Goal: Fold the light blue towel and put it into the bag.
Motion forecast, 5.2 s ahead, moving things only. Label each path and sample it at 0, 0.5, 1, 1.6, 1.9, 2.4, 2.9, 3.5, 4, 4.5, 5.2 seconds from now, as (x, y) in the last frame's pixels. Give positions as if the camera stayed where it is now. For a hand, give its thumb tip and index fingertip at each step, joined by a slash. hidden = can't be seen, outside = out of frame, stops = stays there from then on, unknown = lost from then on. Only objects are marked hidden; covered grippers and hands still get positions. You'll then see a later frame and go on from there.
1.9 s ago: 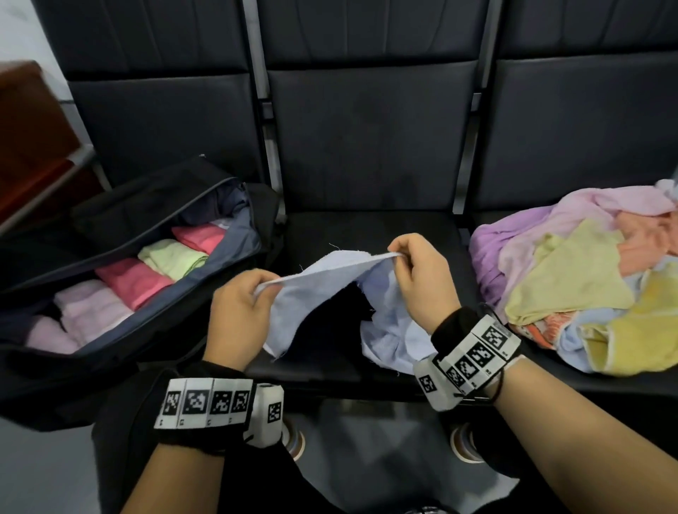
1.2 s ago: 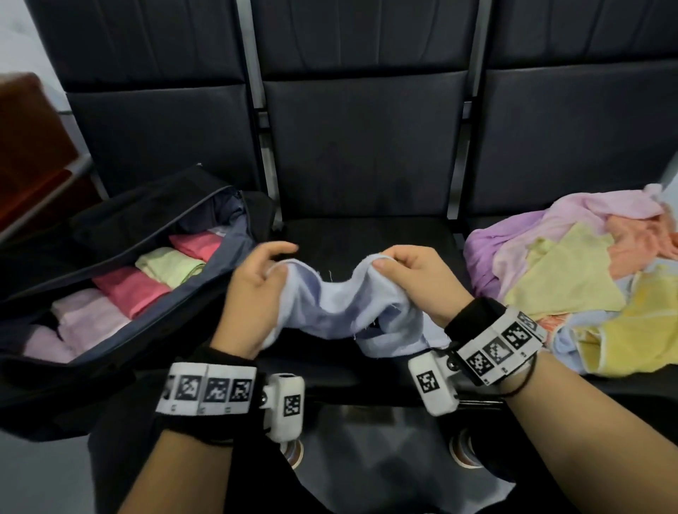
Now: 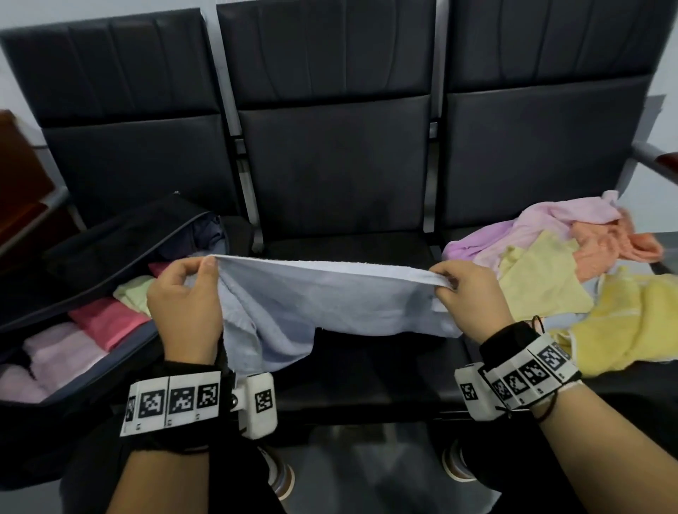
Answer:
light blue towel: (318, 300) (342, 315) (340, 333) (349, 352) (343, 354) (336, 352) (293, 341) (280, 297) (294, 273) (294, 293) (317, 240)
left hand: (206, 255)/(214, 264) (285, 251)/(292, 254) (291, 296)/(287, 284) (334, 305)/(334, 295) (327, 308)/(334, 303) (314, 312)/(326, 303) (220, 266)/(234, 249) (129, 239)/(145, 222) (136, 236)/(149, 221) (92, 215)/(108, 201) (176, 255)/(193, 245)
right hand: (441, 287)/(428, 277) (395, 278)/(389, 255) (399, 303)/(379, 298) (331, 318)/(335, 320) (328, 310)/(336, 315) (332, 340)/(344, 341) (376, 355)/(384, 351) (408, 258)/(411, 260) (418, 220)/(417, 224) (446, 171)/(447, 171) (444, 221)/(442, 221)

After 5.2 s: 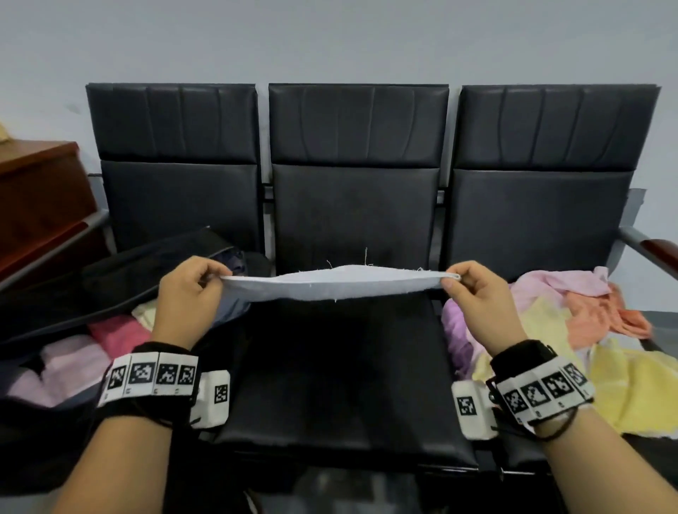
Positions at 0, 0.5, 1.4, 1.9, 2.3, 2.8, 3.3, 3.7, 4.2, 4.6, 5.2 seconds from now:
light blue towel: (334, 283) (341, 392) (344, 380) (348, 381) (371, 388) (331, 382) (329, 384) (322, 384) (322, 375) (328, 378) (350, 391)
left hand: (210, 283)/(227, 276) (240, 383)/(252, 382) (266, 342)/(271, 334) (266, 379)/(276, 373) (284, 381)/(297, 382) (305, 374)/(313, 379) (303, 389)/(310, 372) (287, 388)/(290, 367) (331, 424)/(326, 400) (308, 399)/(318, 401) (316, 387)/(310, 388)
right hand: (444, 279)/(443, 279) (434, 371)/(436, 376) (415, 345)/(419, 343) (419, 374)/(430, 380) (441, 378)/(437, 376) (339, 361)/(333, 355) (355, 384)/(350, 365) (348, 416)/(337, 408) (359, 426)/(338, 413) (363, 409)/(351, 402) (383, 382)/(386, 381)

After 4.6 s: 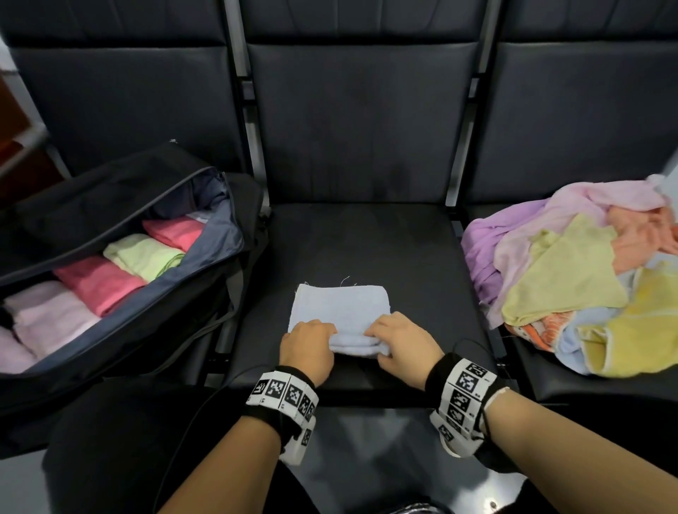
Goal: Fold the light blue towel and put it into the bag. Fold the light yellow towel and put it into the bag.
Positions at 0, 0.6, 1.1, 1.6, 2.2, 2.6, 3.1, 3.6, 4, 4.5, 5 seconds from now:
light blue towel: (341, 318) (367, 332) (366, 335) (369, 343) (327, 308) (211, 236) (204, 234) (201, 216) (219, 202) (214, 211) (197, 205)
black duffel bag: (117, 286) (117, 286) (117, 286) (117, 286) (117, 286) (117, 286) (86, 307) (90, 262) (92, 239) (86, 243) (93, 290)
left hand: (320, 341)/(331, 342) (329, 329)/(322, 331) (329, 320)/(318, 324) (329, 330)/(327, 325) (329, 316)/(326, 292) (195, 221)/(194, 215) (182, 228)/(196, 226) (190, 212)/(191, 209) (204, 202)/(203, 196) (207, 200)/(207, 197) (384, 198)/(389, 186)
right hand: (383, 351)/(368, 343) (405, 321)/(407, 319) (399, 322)/(402, 304) (399, 333)/(403, 328) (330, 279)/(311, 264) (230, 174)/(236, 145) (224, 180)/(233, 182) (209, 132)/(210, 139) (208, 131)/(205, 135) (232, 164)/(232, 152) (438, 214)/(436, 197)

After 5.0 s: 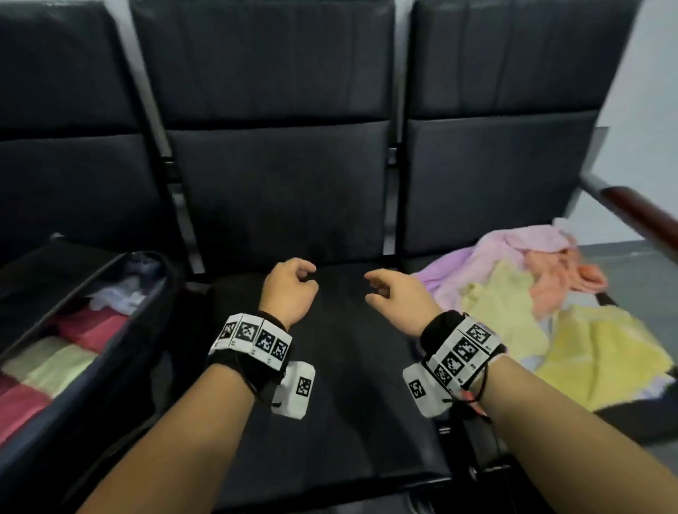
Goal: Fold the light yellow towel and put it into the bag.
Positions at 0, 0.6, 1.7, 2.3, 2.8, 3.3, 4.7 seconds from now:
light yellow towel: (506, 307) (482, 321) (453, 280) (309, 298) (295, 429) (310, 414) (324, 435)
left hand: (312, 285)/(317, 271) (467, 364)/(461, 343) (531, 199)/(530, 194) (228, 236)/(227, 226) (276, 404)/(270, 402) (260, 424)/(241, 430) (291, 425)/(308, 406)
right hand: (366, 297)/(364, 276) (493, 367)/(474, 339) (515, 290)/(532, 306) (409, 306)/(418, 303) (274, 424)/(279, 412) (334, 400)/(360, 398) (289, 435)/(302, 450)

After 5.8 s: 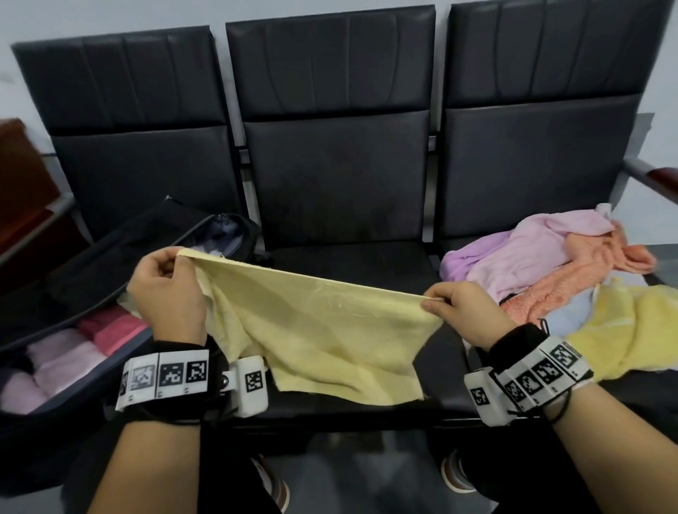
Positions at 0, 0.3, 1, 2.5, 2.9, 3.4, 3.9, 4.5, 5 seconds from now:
light yellow towel: (318, 331) (341, 338) (336, 370) (298, 311) (308, 289) (319, 289) (340, 305) (340, 282) (346, 351)
left hand: (181, 257)/(185, 248) (273, 254)/(280, 251) (335, 305)/(339, 290) (212, 247)/(226, 232) (171, 230)/(181, 213) (174, 233)/(184, 214) (228, 227)/(232, 223) (230, 285)/(240, 277) (246, 352)/(254, 344)
right hand: (424, 304)/(423, 310) (403, 279)/(393, 278) (333, 323)/(337, 323) (405, 311)/(411, 308) (422, 232)/(417, 229) (454, 208)/(454, 207) (448, 190)/(443, 194) (447, 266)/(445, 268) (444, 323)/(444, 328)

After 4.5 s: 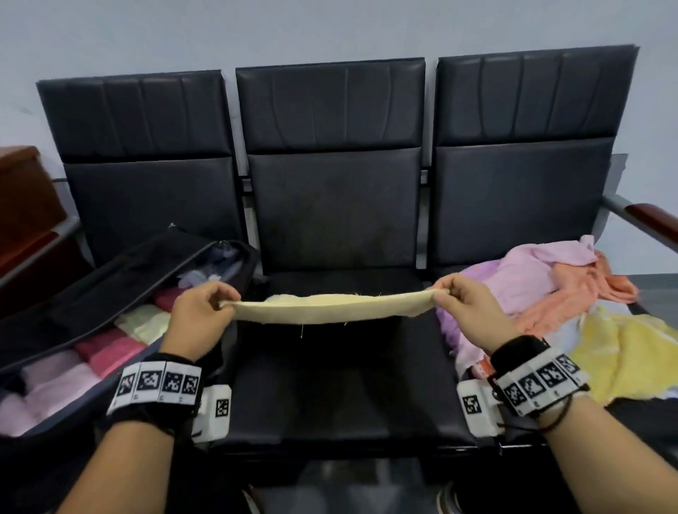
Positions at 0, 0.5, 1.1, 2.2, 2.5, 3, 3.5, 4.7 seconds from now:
light yellow towel: (334, 308) (339, 376) (343, 363) (370, 389) (357, 385) (323, 388) (327, 385) (321, 374)
left hand: (229, 310)/(238, 302) (240, 377)/(249, 369) (261, 330)/(270, 322) (283, 393)/(295, 390) (287, 375)/(296, 371) (300, 371)/(298, 367) (294, 394)/(305, 367) (304, 400)/(318, 398)
right hand: (435, 295)/(433, 296) (434, 350)/(434, 355) (419, 317)/(417, 319) (439, 375)/(438, 375) (414, 362)/(402, 347) (323, 369)/(321, 352) (347, 389)/(337, 373) (354, 413)/(336, 399)

